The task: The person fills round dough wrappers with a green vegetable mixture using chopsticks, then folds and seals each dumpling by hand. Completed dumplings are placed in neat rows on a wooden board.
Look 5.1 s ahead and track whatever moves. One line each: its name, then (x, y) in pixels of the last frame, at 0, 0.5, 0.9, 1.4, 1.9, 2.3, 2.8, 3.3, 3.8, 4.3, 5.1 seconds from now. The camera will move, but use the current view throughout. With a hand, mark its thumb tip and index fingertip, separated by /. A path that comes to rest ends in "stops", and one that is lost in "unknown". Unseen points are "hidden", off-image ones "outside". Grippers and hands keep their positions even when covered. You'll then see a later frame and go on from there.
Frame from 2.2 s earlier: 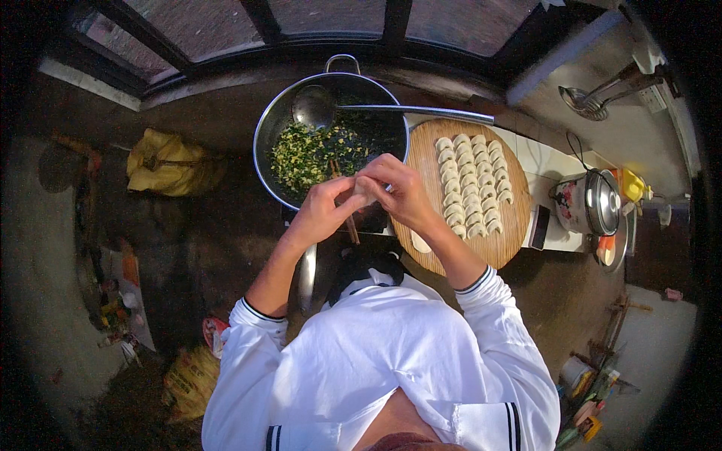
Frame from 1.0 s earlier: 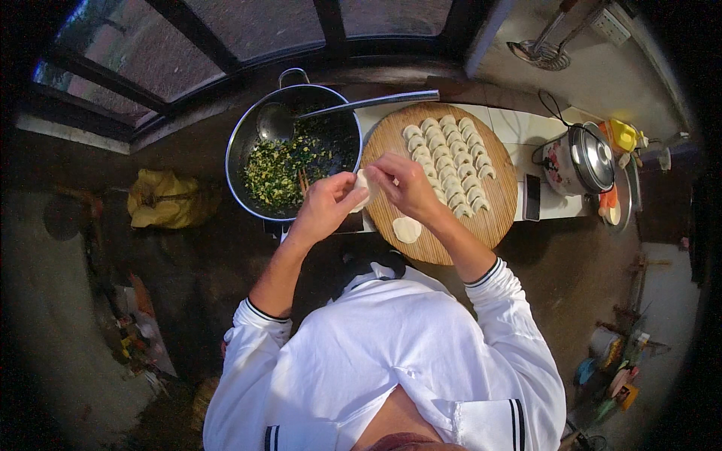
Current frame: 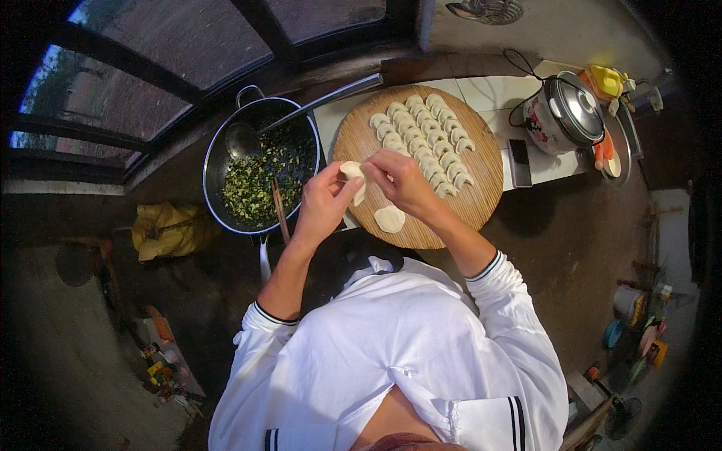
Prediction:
crescent-shaped dumpling: (354, 176) (366, 169) (375, 168) (384, 167) (390, 169) (397, 173) (403, 174) (406, 175) (412, 178) (443, 197) (465, 160)
left hand: (359, 180)/(359, 170) (368, 172)/(369, 162) (377, 171)/(378, 163) (384, 172)/(384, 165) (395, 176)/(393, 166) (400, 181)/(397, 170) (403, 183)/(401, 172) (407, 184)/(403, 171) (413, 185)/(408, 174) (435, 202)/(442, 186) (392, 218)/(394, 201)
right hand: (367, 170)/(370, 170) (383, 168)/(384, 169) (391, 166)/(392, 168) (401, 165)/(400, 169) (408, 166)/(408, 172) (415, 167)/(416, 175) (422, 169)/(418, 177) (425, 174)/(423, 184) (427, 189)/(431, 174) (434, 201)/(441, 188) (471, 163)/(465, 153)

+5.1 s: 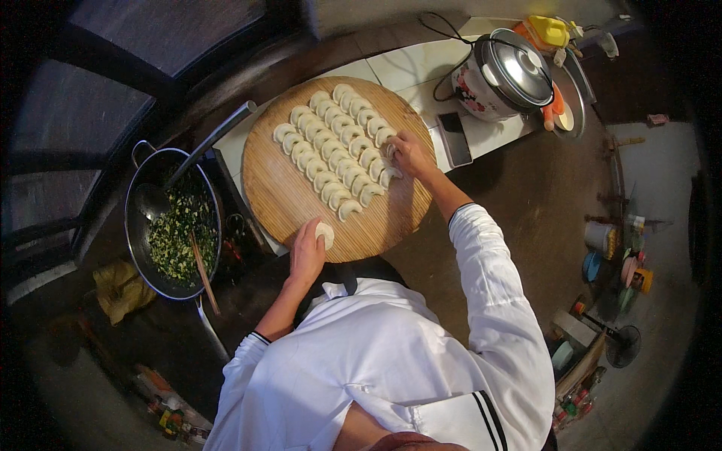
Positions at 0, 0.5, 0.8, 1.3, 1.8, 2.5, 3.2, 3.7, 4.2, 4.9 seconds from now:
round dough wrapper: (323, 236) (321, 238) (319, 237) (317, 240) (321, 237) (287, 270) (187, 331) (181, 325) (178, 316) (167, 301)
pair of wooden chopsticks: (204, 274) (204, 274) (204, 274) (204, 274) (204, 274) (204, 274) (206, 231) (210, 199) (199, 212) (197, 210)
left hand: (321, 237)/(318, 219) (318, 241)/(315, 228) (309, 243)/(304, 235) (310, 247)/(309, 238) (307, 243)/(307, 235) (289, 265)/(295, 259) (186, 325)/(189, 311) (180, 320)/(183, 308) (179, 309)/(181, 298) (167, 294)/(171, 282)
right hand: (398, 150)/(390, 141) (393, 152)/(387, 142) (329, 220)/(323, 210) (311, 232)/(308, 224) (333, 244)/(328, 239) (289, 238)/(272, 222) (184, 250)/(181, 245) (200, 195)/(208, 197) (187, 209)/(197, 209) (192, 203)/(195, 207)

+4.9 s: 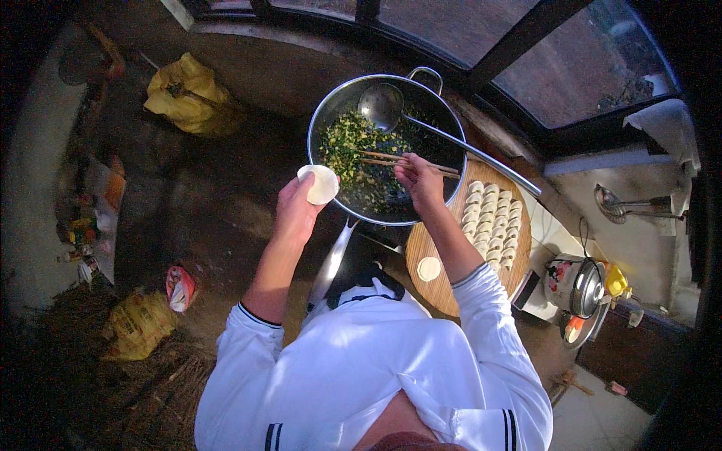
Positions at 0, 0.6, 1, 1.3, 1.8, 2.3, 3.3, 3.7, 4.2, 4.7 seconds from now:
round dough wrapper: (318, 184) (356, 158) (336, 156) (304, 160) (310, 166) (341, 156) (352, 160) (358, 163) (363, 169) (365, 167)
pair of wooden chopsticks: (411, 163) (395, 190) (441, 175) (407, 170) (410, 169) (406, 189) (395, 201) (434, 179) stops
left hand: (311, 174)/(320, 169) (345, 144)/(356, 144) (321, 142)/(336, 140) (291, 147)/(305, 144) (295, 153)/(309, 149) (328, 143)/(340, 138) (330, 141)/(356, 143) (336, 139)/(362, 143) (345, 142)/(371, 151) (348, 141)/(369, 145)
right hand: (413, 155)/(405, 156) (403, 194)/(400, 186) (439, 164)/(431, 163) (404, 160)/(399, 163) (412, 160)/(403, 161) (405, 184)/(400, 178) (401, 215)/(398, 205) (460, 171)/(444, 169) (458, 164)/(442, 165) (462, 167)/(448, 165)

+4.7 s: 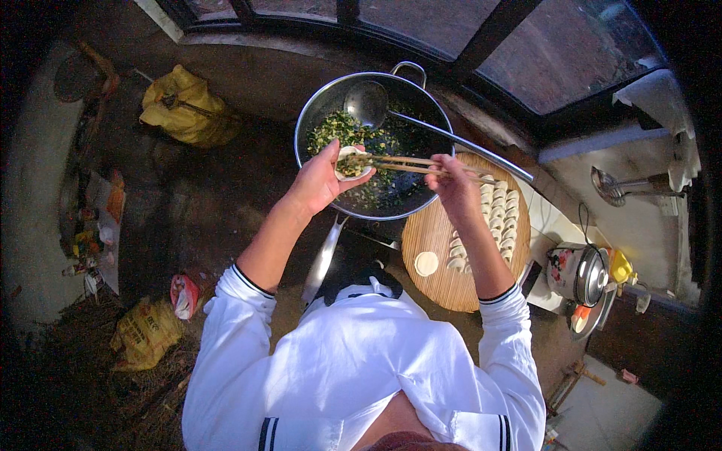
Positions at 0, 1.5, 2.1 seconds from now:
round dough wrapper: (352, 163) (367, 180) (368, 185)
pair of wooden chopsticks: (420, 166) (384, 221) (384, 221)
left hand: (334, 139)/(356, 142) (379, 187)/(386, 173) (382, 195)/(387, 177)
right hand: (449, 157)/(435, 157) (381, 186)/(382, 175) (383, 183)/(385, 174)

